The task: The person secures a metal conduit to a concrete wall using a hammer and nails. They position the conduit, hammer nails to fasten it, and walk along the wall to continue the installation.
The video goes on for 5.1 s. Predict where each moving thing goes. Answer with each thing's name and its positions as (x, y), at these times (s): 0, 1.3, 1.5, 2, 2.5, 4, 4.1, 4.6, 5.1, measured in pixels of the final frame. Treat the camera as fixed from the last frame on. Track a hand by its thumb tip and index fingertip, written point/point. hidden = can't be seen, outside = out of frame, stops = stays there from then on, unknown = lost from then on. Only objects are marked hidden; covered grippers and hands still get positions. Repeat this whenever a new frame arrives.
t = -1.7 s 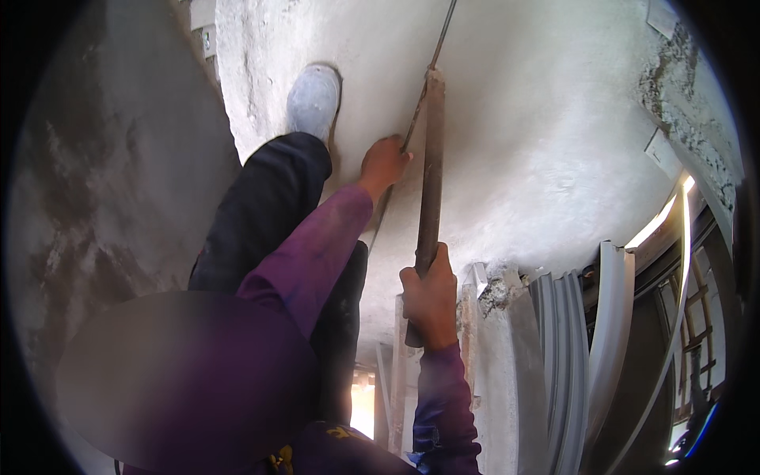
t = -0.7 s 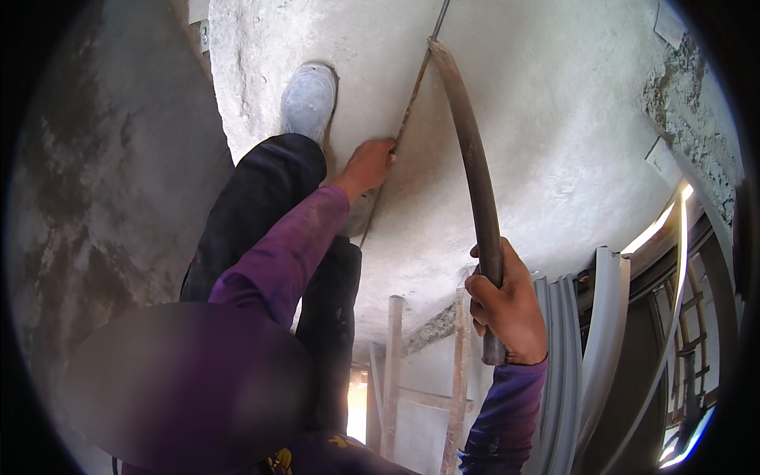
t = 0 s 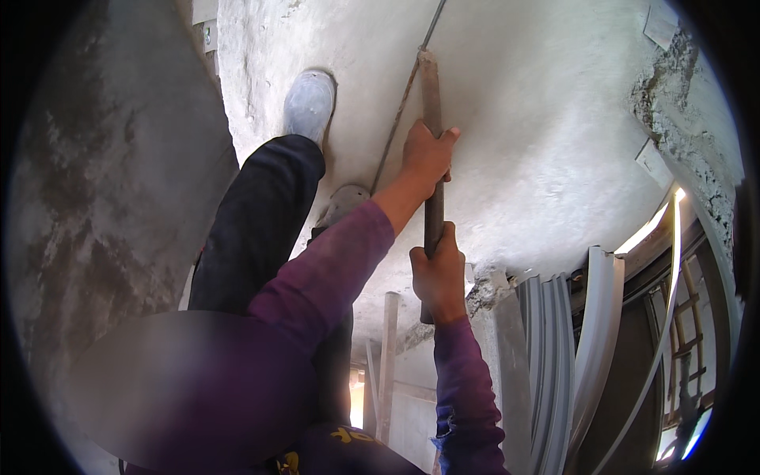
long thin steel rod: (403, 102) (421, 100) (439, 99) (429, 113) (420, 105) (433, 99) (433, 99) (433, 99) (423, 97)
rusty metal bending bar: (435, 172) (509, 196) (501, 225) (455, 259) (445, 263) (451, 184) (450, 185) (447, 180) (466, 186)
left hand: (458, 128)/(443, 135) (409, 154)/(401, 150) (429, 132)/(420, 127) (385, 141)/(377, 136) (403, 167)/(393, 168) (427, 149)/(422, 154) (459, 144)/(450, 150) (465, 149)/(458, 155) (411, 152)/(401, 151)
right hand: (420, 249)/(433, 236) (485, 279)/(488, 259) (466, 304)/(473, 286) (419, 318)/(426, 303) (407, 321)/(414, 308) (436, 257)/(452, 239) (437, 256)/(451, 239) (431, 247)/(447, 232) (458, 260)/(463, 240)

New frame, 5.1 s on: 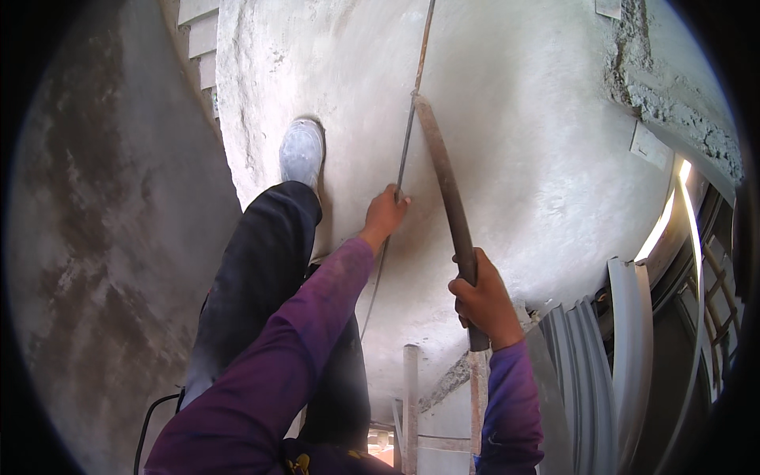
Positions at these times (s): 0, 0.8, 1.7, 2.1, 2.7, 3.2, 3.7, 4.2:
long thin steel rod: (407, 137) (411, 155) (422, 48) (420, 49) (397, 152) (402, 138) (391, 151) (398, 157)
rusty metal bending bar: (454, 208) (498, 218) (439, 251) (445, 261) (448, 277) (416, 274) (408, 265) (407, 264)
left hand: (405, 194)/(396, 194) (395, 152)/(392, 154) (406, 145)/(398, 144) (394, 138)/(392, 141) (396, 115)/(393, 118) (398, 122)/(398, 126) (394, 131)/(387, 128) (402, 130)/(392, 127)
right hand: (456, 284)/(461, 265) (484, 294)/(491, 272) (412, 311)/(424, 300) (418, 315)/(429, 303) (430, 335)/(449, 314) (412, 346)/(426, 320) (408, 344)/(424, 314) (403, 346)/(415, 322)

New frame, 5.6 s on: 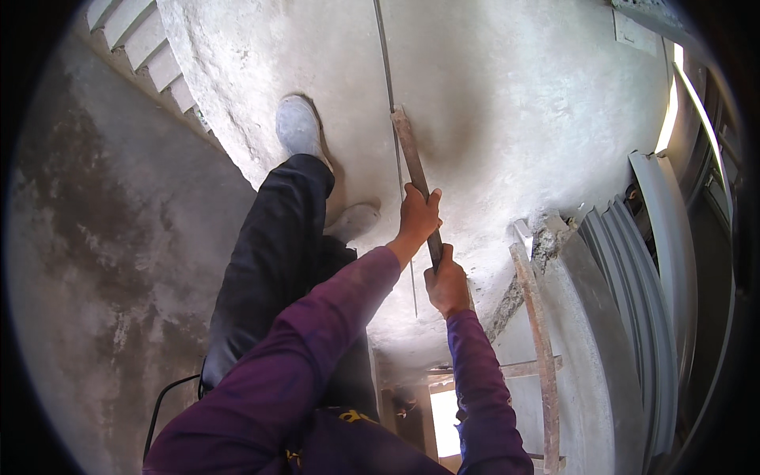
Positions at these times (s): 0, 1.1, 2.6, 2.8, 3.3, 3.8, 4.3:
long thin steel rod: (391, 101) (391, 101) (345, 17) (345, 3) (353, 15) (362, 103) (363, 122)
rusty metal bending bar: (422, 192) (445, 201) (412, 139) (422, 144) (489, 216) (488, 313) (424, 312)
left hand: (441, 192)/(423, 193) (368, 145)/(364, 143) (377, 132)/(379, 143) (372, 130)/(376, 138) (368, 88)/(370, 94) (345, 108)/(334, 109) (369, 146)/(360, 149)
right hand: (431, 270)/(442, 254) (461, 270)/(468, 248) (421, 221)/(430, 191) (415, 223)/(422, 195) (450, 277)/(457, 254) (457, 353)/(463, 340) (402, 366)/(407, 351)

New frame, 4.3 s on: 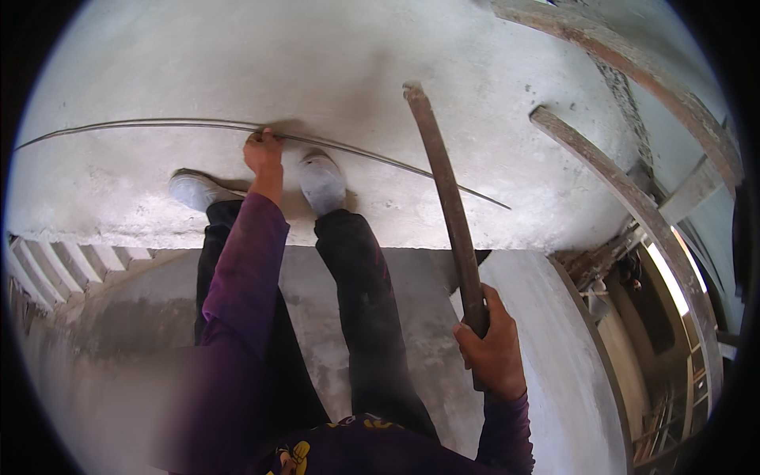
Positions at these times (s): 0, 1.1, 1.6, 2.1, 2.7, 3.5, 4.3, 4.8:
long thin steel rod: (243, 127) (247, 116) (246, 117) (246, 117) (233, 116) (216, 112) (208, 109) (190, 104)
rusty metal bending bar: (455, 220) (372, 175) (373, 168) (377, 163) (328, 155) (330, 139) (286, 151) (229, 147)
left hand: (273, 128)/(275, 137) (283, 119)/(284, 130) (326, 138)/(328, 144) (340, 141)/(327, 143) (226, 111)/(229, 119) (293, 118)/(304, 131) (194, 112)/(198, 118) (192, 113)/(196, 118)
right hand: (464, 328)/(476, 293) (434, 235)/(424, 198) (440, 226)/(442, 207) (441, 222)/(442, 200) (401, 220)/(397, 193) (404, 194)/(403, 162) (358, 225)/(348, 190) (279, 216)/(269, 177)

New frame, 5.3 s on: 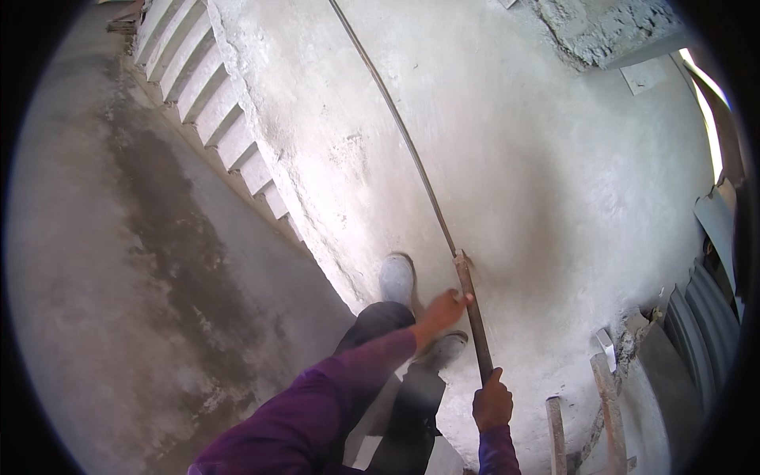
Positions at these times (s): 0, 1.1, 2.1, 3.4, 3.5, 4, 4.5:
long thin steel rod: (425, 180) (425, 180) (418, 128) (370, 75) (370, 75) (362, 54) outside
rusty metal bending bar: (476, 324) (503, 228) (396, 80) (405, 97) (404, 98) (403, 70) (446, 86)
left hand: (469, 293)/(456, 300) (384, 172)/(377, 175) (415, 140)/(410, 136) (402, 77)/(412, 91) (404, 79)/(414, 93) (381, 104)/(402, 122) (333, 226)/(336, 233)
right hand: (485, 389)/(496, 376) (499, 297)/(516, 281) (400, 111)/(421, 97) (417, 142)/(432, 130) (420, 145)/(436, 133) (414, 96)/(430, 82) (426, 158)/(454, 138)

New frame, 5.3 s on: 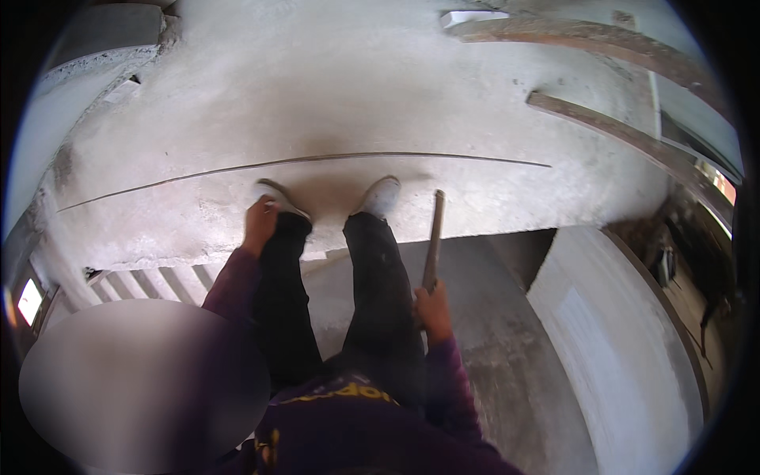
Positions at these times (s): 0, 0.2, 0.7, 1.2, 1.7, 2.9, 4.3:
long thin steel rod: (311, 158) (333, 157) (321, 157) (325, 148) (341, 172) (314, 189) (315, 186)
rusty metal bending bar: (432, 255) (443, 259) (431, 254) (438, 252) (470, 200) (326, 194) (246, 212)
left hand: (280, 207)/(279, 203) (323, 175)/(325, 167) (332, 160)/(332, 161) (356, 150)/(355, 156) (364, 167)/(369, 168) (367, 194)/(381, 192) (376, 200)/(391, 201)
right hand: (419, 289)/(426, 284) (426, 291)/(427, 289) (424, 287)/(426, 285) (441, 290)/(443, 285) (492, 283)/(498, 254) (379, 215)/(362, 181) (254, 216)/(261, 194)

